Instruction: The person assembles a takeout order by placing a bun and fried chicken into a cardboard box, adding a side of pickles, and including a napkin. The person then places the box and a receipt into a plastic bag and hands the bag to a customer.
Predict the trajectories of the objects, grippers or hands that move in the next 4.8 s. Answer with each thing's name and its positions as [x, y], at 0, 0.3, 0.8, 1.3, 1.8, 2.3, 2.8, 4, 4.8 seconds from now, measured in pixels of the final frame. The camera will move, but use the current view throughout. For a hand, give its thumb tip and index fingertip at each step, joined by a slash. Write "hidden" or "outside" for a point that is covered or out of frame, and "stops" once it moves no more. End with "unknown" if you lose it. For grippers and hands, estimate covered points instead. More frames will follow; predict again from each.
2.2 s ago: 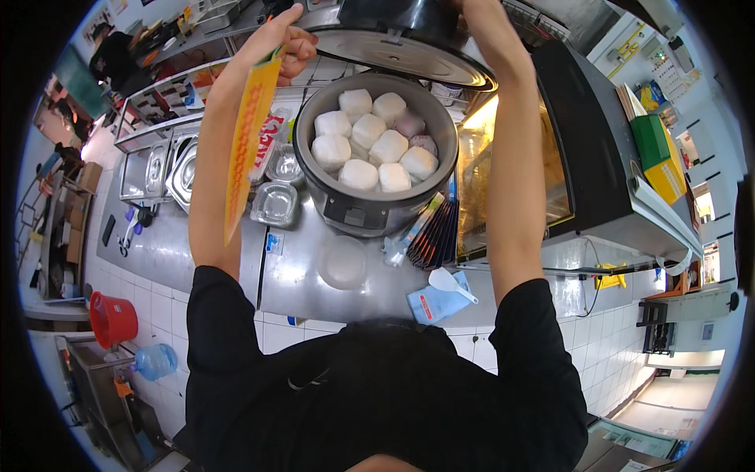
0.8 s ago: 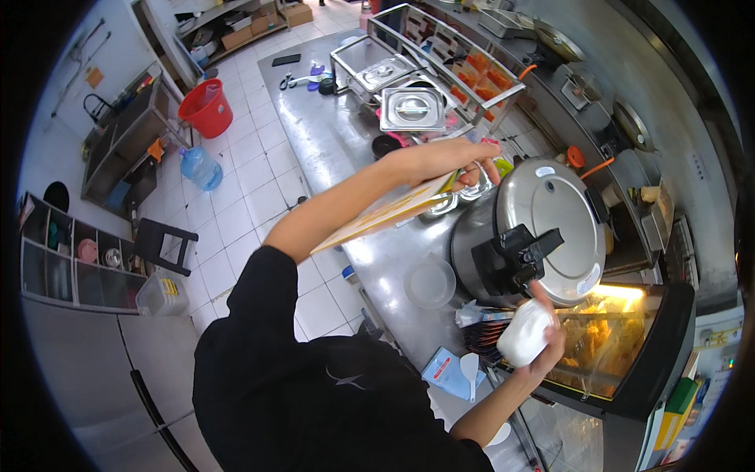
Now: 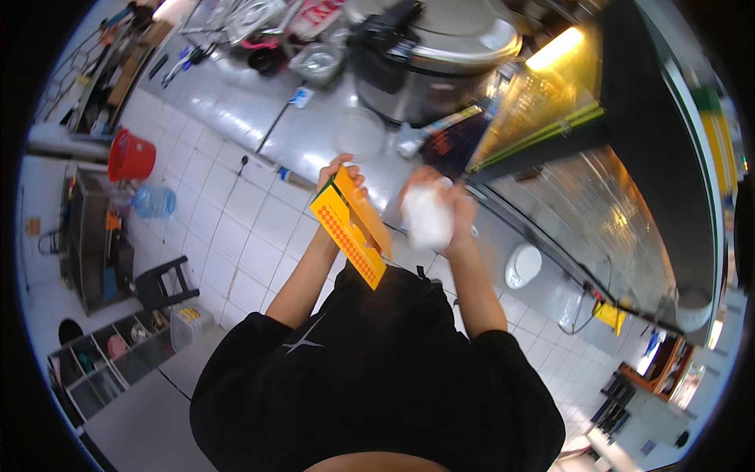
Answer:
yellow cardboard takeout box: [352, 224] [496, 317] [509, 352] [557, 337] [585, 325] [593, 332] [583, 319] [551, 277] [551, 271]
white wrapped bun: [427, 215] [469, 342] [495, 375] [512, 362] [557, 358] [563, 352] [541, 301] [530, 257] [530, 257]
left hand: [332, 166]/[348, 159] [464, 239]/[467, 250] [492, 308]/[477, 314] [518, 318]/[506, 316] [553, 306]/[537, 292] [543, 309]/[538, 298] [544, 292]/[539, 287] [507, 238]/[490, 225] [490, 289]/[499, 272]
right hand: [447, 191]/[415, 183] [461, 321]/[462, 296] [487, 360]/[492, 337] [507, 341]/[524, 320] [551, 340]/[562, 317] [565, 341]/[561, 326] [546, 298]/[547, 287] [620, 280]/[624, 278] [623, 342]/[619, 309]

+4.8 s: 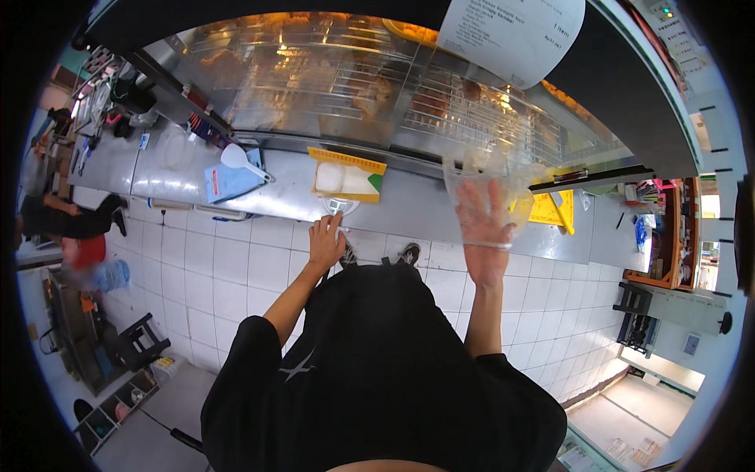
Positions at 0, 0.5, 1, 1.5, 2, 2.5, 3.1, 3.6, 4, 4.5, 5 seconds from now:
sliding glass warmer door: [495, 118] [495, 118] [495, 118] [495, 118] [499, 134] [304, 81] stops
steel tray of fried chicken: hidden hidden [567, 104] [567, 104] [567, 104] [593, 127] [563, 176] [581, 114] [588, 119] stops
steel tray of fried chicken: hidden hidden hidden [476, 53] [476, 53] [476, 53] [476, 53] [476, 53] [476, 53] [463, 31] [451, 38]
left hand: [341, 232]/[340, 210] [364, 231]/[367, 216] [453, 269]/[456, 265] [477, 263]/[483, 248] [436, 214]/[440, 212] [434, 150]/[441, 146] [470, 169]/[479, 171] [456, 156]/[464, 158] [443, 176]/[452, 176] [436, 197]/[444, 199] [418, 198]/[424, 199]
right hand: [519, 226]/[492, 181] [477, 232]/[459, 179] [522, 246]/[505, 196] [561, 217]/[553, 188] [558, 160]/[561, 162] [586, 106]/[562, 102] [547, 223]/[521, 225] [599, 115]/[571, 111] [526, 54]/[513, 72] [539, 75]/[528, 71] [533, 76]/[526, 93]

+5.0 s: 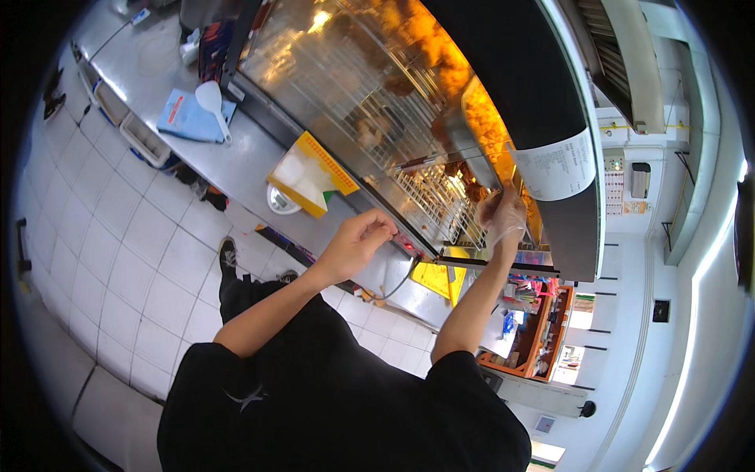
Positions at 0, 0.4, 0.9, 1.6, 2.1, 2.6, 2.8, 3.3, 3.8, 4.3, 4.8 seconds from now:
steel tray of fried chicken: [481, 130] [478, 138] [491, 143] [500, 159] [506, 161] [511, 164] [513, 165] [511, 159] [519, 170] [533, 191] [520, 171]
handful of fried chicken pieces: hidden hidden hidden hidden hidden hidden hidden hidden hidden [499, 218] [329, 189]
left hand: [390, 231]/[392, 233] [461, 202]/[464, 189] [473, 170]/[470, 158] [467, 170]/[470, 156] [469, 169]/[471, 156] [470, 174]/[470, 160] [471, 177]/[471, 160] [469, 169]/[463, 148] [471, 174]/[464, 150] [475, 187]/[472, 166] [270, 190]/[287, 170]
right hand: [507, 181]/[493, 189] [490, 167]/[492, 158] unknown

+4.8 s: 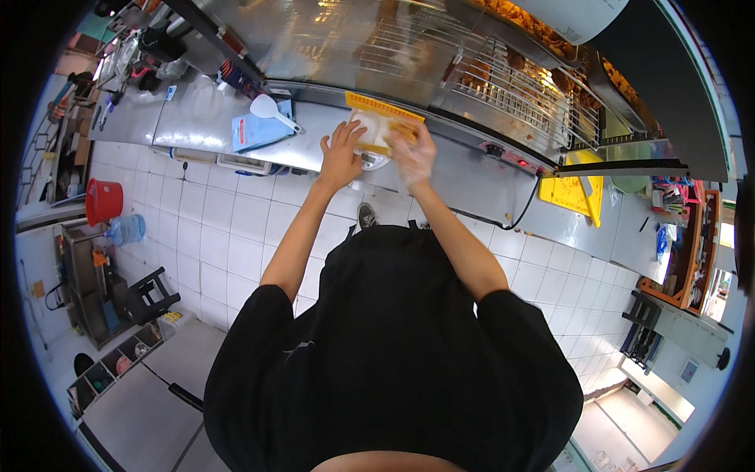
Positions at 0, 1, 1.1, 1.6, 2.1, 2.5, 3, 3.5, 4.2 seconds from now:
left hand: [355, 153]/[362, 130] [338, 150]/[339, 125] [330, 147]/[331, 124] [332, 138]/[337, 122] [358, 147]/[366, 136] [346, 159]/[352, 149] [347, 158]/[354, 148] [333, 157]/[339, 145] [332, 159]/[337, 148]
right hand: [392, 132]/[403, 120] [401, 162]/[401, 146] [415, 164]/[416, 152] [478, 156]/[480, 147] [562, 58]/[569, 45] [557, 45]/[563, 29] [582, 61]/[593, 40] [457, 128]/[454, 122] [410, 158]/[409, 139]

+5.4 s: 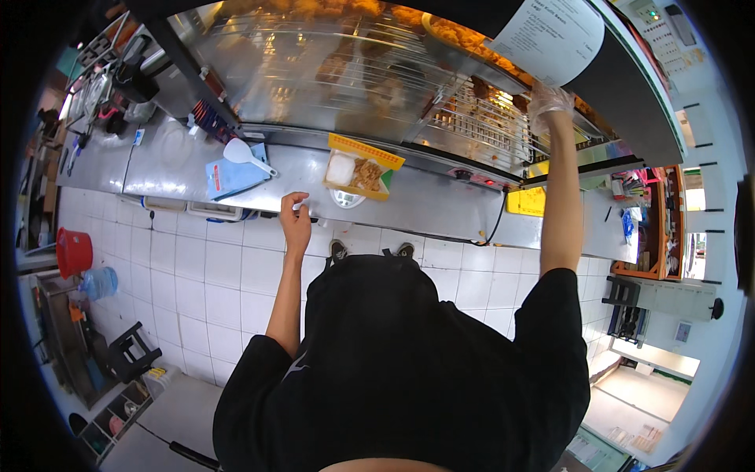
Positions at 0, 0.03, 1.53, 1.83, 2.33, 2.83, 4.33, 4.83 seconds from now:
yellow cardboard takeout box: [362, 169] [362, 169] [362, 169] [362, 169] [362, 169] [362, 169] [468, 221] [579, 204]
white wrapped bun: [341, 169] [341, 169] [341, 169] [341, 169] [341, 169] [341, 169] [450, 229] [568, 203]
sliding glass warmer door: [336, 73] [336, 73] [336, 73] [340, 69] [510, 129] [494, 115] [494, 115] hidden
handful of fried chicken pieces: [368, 176] [368, 176] [368, 176] [368, 176] [368, 176] [368, 176] [466, 220] [575, 209]
white paper receipt: [551, 38] [551, 38] [551, 38] [551, 38] [551, 38] [551, 38] [613, 298] [642, 276]
left hand: [303, 208]/[307, 197] [304, 207]/[308, 196] [392, 159]/[391, 138] [414, 134]/[390, 108] [492, 170]/[494, 147] [529, 198]/[534, 181] [443, 212]/[439, 206] [567, 200]/[558, 196]
right hand: [530, 85]/[534, 75] [532, 85]/[536, 75] [505, 278]/[488, 279] [521, 269]/[508, 275] [542, 173]/[534, 171] [549, 167]/[547, 160] [611, 300]/[614, 290] [636, 282]/[640, 274]

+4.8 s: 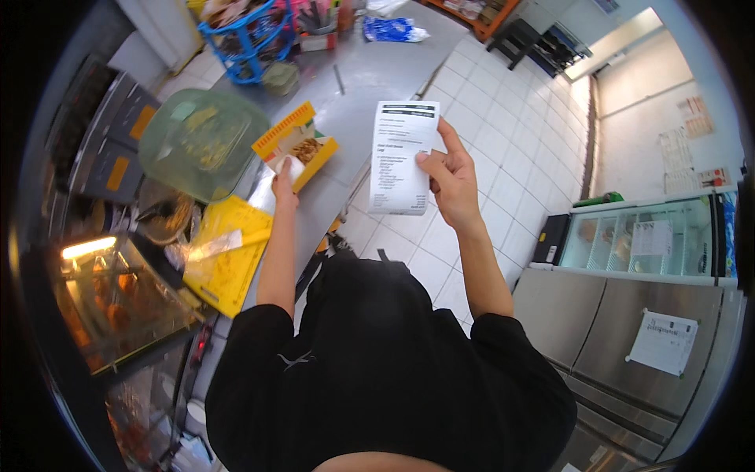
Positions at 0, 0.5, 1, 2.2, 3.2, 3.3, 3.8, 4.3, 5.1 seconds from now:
yellow cardboard takeout box: [296, 147] [300, 125] stops
white wrapped bun: [289, 166] [291, 141] [293, 143] [293, 143] [293, 143] [293, 143] hidden hidden hidden
handful of fried chicken pieces: [307, 149] [310, 126] stops
white paper receipt: [402, 157] [359, 107] [340, 99] [338, 98] stops
black pen: [339, 79] [339, 79] [345, 82] [354, 95] [319, 104] [319, 104] [319, 104] [319, 104] hidden
green mesh food cover: [204, 142] [204, 142] [204, 142] [204, 142] [199, 139] [198, 126] [212, 81] [223, 82] [223, 82]
left hand: [288, 161]/[286, 165] [325, 149]/[305, 146] [353, 123]/[332, 119] [359, 123]/[325, 117] [212, 201]/[212, 195] [208, 178]/[208, 174] [222, 109]/[222, 112] [219, 180]/[233, 187] [230, 174]/[239, 180]
right hand: [422, 158]/[425, 120] [362, 107]/[357, 96] [343, 88]/[342, 82] [346, 97]/[343, 101] [304, 141]/[295, 139] [298, 160]/[289, 161] [218, 152]/[226, 146] [223, 142]/[232, 138] [205, 134]/[205, 128]

